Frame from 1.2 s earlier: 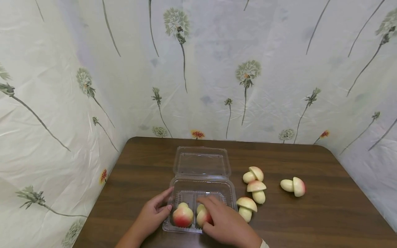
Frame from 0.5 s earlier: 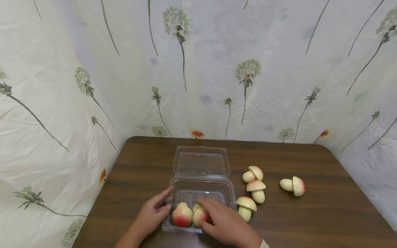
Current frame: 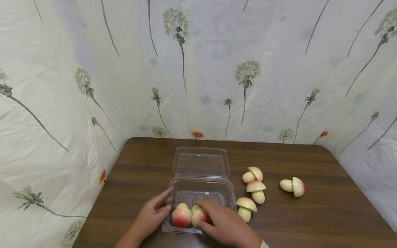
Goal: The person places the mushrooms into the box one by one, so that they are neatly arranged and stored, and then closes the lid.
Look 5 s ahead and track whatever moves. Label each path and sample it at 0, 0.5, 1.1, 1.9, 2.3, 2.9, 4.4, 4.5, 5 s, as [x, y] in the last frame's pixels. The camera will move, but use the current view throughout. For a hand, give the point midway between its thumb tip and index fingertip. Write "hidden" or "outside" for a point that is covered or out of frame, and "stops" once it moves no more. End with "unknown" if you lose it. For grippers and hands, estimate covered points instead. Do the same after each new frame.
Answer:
right hand: [204, 209] [203, 210] [205, 207] [220, 201] [230, 196] [243, 197] stops

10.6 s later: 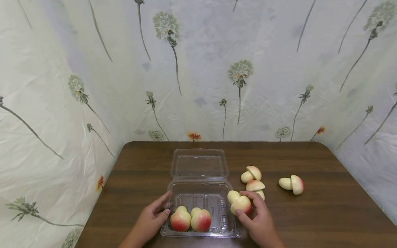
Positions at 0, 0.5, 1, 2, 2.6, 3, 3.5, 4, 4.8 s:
cream toy mushroom with red cap: [239, 203] [237, 205] [232, 207] [225, 211] [223, 213] [222, 213] [221, 215] [220, 217] [218, 220]
right hand: [244, 198] [241, 200] [236, 202] [228, 207] [226, 208] [224, 209] [223, 211] [223, 211] [223, 215]

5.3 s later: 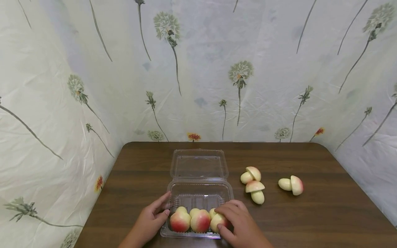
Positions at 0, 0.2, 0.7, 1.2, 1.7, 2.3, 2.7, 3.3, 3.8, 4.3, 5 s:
right hand: [224, 214] [226, 213] [233, 209] [239, 204] [243, 201] [246, 198] [251, 194] [257, 192] [260, 191] [263, 191] [264, 193]

